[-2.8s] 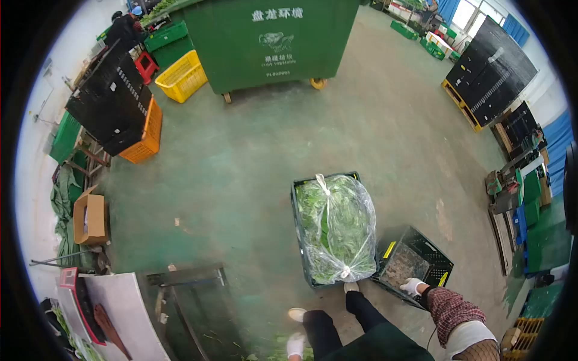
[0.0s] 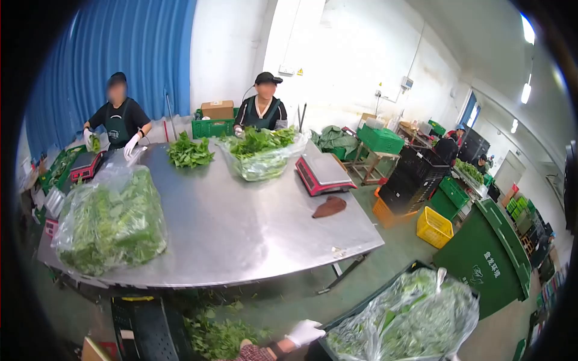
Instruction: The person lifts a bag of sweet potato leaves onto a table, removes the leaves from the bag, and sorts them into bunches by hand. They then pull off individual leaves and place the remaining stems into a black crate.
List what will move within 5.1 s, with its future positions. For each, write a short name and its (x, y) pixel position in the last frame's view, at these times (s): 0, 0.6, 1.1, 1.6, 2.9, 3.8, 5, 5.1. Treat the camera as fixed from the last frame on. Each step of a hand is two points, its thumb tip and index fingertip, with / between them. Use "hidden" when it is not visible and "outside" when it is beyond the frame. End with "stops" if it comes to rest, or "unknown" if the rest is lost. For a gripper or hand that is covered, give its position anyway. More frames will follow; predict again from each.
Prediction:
dark green crate with yellow label: (388, 325) (248, 211) (235, 214) stops
tied clear bag of sweet potato leaves: (406, 320) (255, 250) (171, 186) stops
left hand: (324, 332)/(322, 333) (156, 248)/(159, 245) outside outside unknown
right hand: (449, 356)/(441, 358) (277, 134)/(277, 99) (269, 293)/(259, 286) outside unknown

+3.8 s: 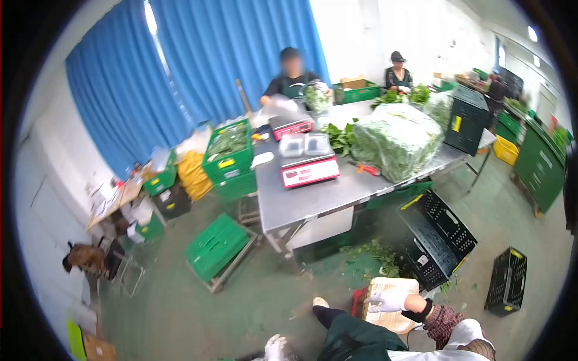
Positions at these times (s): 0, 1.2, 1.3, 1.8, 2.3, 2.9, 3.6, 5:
left hand: (279, 341)/(282, 337) (335, 132)/(336, 126) (332, 120)/(334, 115) (391, 122)/(391, 111) (404, 116)/(403, 106) (401, 123)/(401, 107) (409, 127)/(411, 126) (354, 121)/(354, 127)
right hand: (369, 312)/(367, 302) (410, 127)/(415, 122) (408, 126)/(412, 118) (408, 122)/(406, 118) (413, 110)/(413, 109) (409, 117)/(410, 117) (415, 124)/(414, 127) (416, 173)/(404, 177)

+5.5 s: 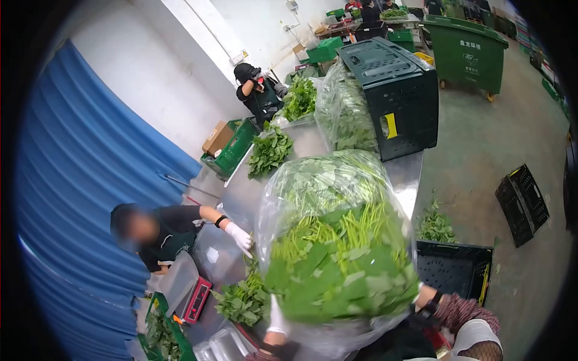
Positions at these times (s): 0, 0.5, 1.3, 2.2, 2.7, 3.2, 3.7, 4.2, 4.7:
large clear bag of sweet potato leaves: (336, 244) (376, 220) (358, 229) stops
large handful of sweet potato leaves: hidden hidden hidden (377, 230) (352, 262) (308, 288) (304, 285) (303, 302) (303, 302)
left hand: (272, 293)/(288, 288) (351, 292)/(356, 289) (317, 321)/(300, 305) (316, 348)/(310, 337) (311, 356)/(304, 346) (296, 329)/(294, 323) (373, 359)/(381, 344) outside/(340, 360) outside/(339, 355)
right hand: (394, 262)/(377, 272) (455, 179)/(458, 186) (338, 252)/(340, 211) (336, 257)/(347, 233) (302, 296)/(299, 261) outside (303, 352)/(295, 354) (339, 267)/(334, 252) (378, 212)/(377, 186)

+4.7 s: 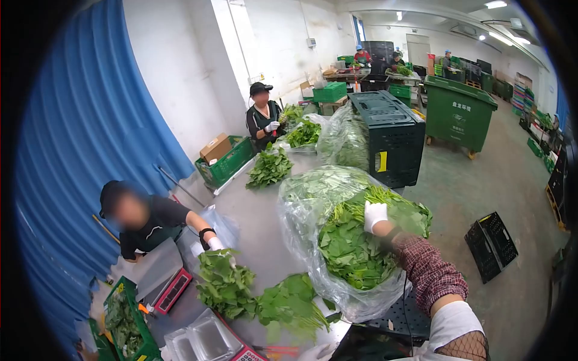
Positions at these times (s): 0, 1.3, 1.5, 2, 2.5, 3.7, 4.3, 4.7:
large clear bag of sweet potato leaves: (352, 236) (356, 236) (355, 236) (353, 227) (354, 220) stops
small bunch of sweet potato stems: hidden hidden hidden hidden hidden hidden (268, 337) (289, 321)
left hand: (332, 355)/(328, 347) (336, 341)/(327, 324) (341, 314)/(319, 299) (385, 273)/(378, 278) (351, 320)/(346, 311) (314, 340)/(308, 328) (303, 323)/(304, 316) (324, 319)/(322, 312)
right hand: (368, 222)/(369, 202) (401, 258)/(406, 244) (428, 252)/(437, 246) (413, 211)/(410, 209) (431, 205)/(433, 196) (320, 294)/(318, 298) (309, 329)/(307, 322) (323, 323)/(323, 321)

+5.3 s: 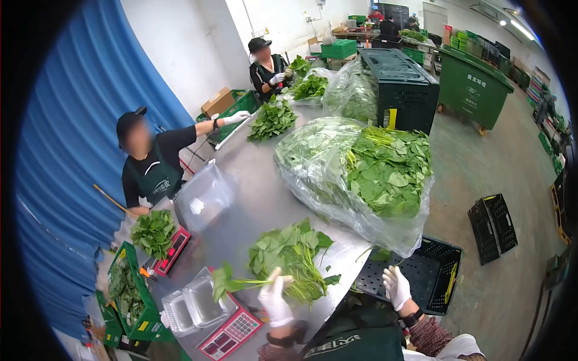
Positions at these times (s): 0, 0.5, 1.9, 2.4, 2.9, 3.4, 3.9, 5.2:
small bunch of sweet potato stems: (244, 282) (238, 296) (291, 277) (261, 267) (281, 270) (285, 271) (267, 267) (258, 283)
left hand: (280, 279)/(278, 269) (258, 293)/(263, 281) (322, 281)/(320, 279) (293, 279)/(293, 278) (313, 287)/(316, 283) (314, 285)/(315, 283) (290, 284)/(296, 280) (275, 293)/(279, 283)
right hand: (397, 267)/(388, 268) (328, 274)/(330, 270) (327, 288)/(324, 286) (405, 259)/(394, 263) (313, 273)/(299, 277) (317, 276)/(315, 276) (377, 261)/(369, 259) (321, 268)/(328, 266)

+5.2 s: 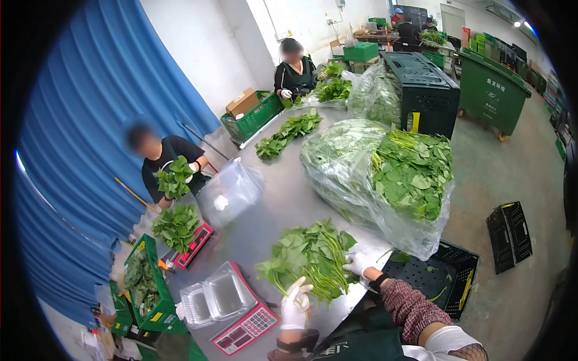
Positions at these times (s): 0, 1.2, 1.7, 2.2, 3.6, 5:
small bunch of sweet potato stems: (282, 278) (283, 270) (271, 261) (274, 265) (264, 264) (279, 258)
left hand: (297, 288)/(302, 279) (309, 272)/(309, 266) (300, 270)/(300, 269) (297, 266)/(300, 264) (304, 271)/(302, 273) (308, 273)/(314, 275)
right hand: (343, 267)/(350, 265) (331, 280)/(329, 267) (314, 282)/(315, 269) (375, 277)/(372, 276) (381, 259)/(373, 257) (343, 280)/(344, 278)

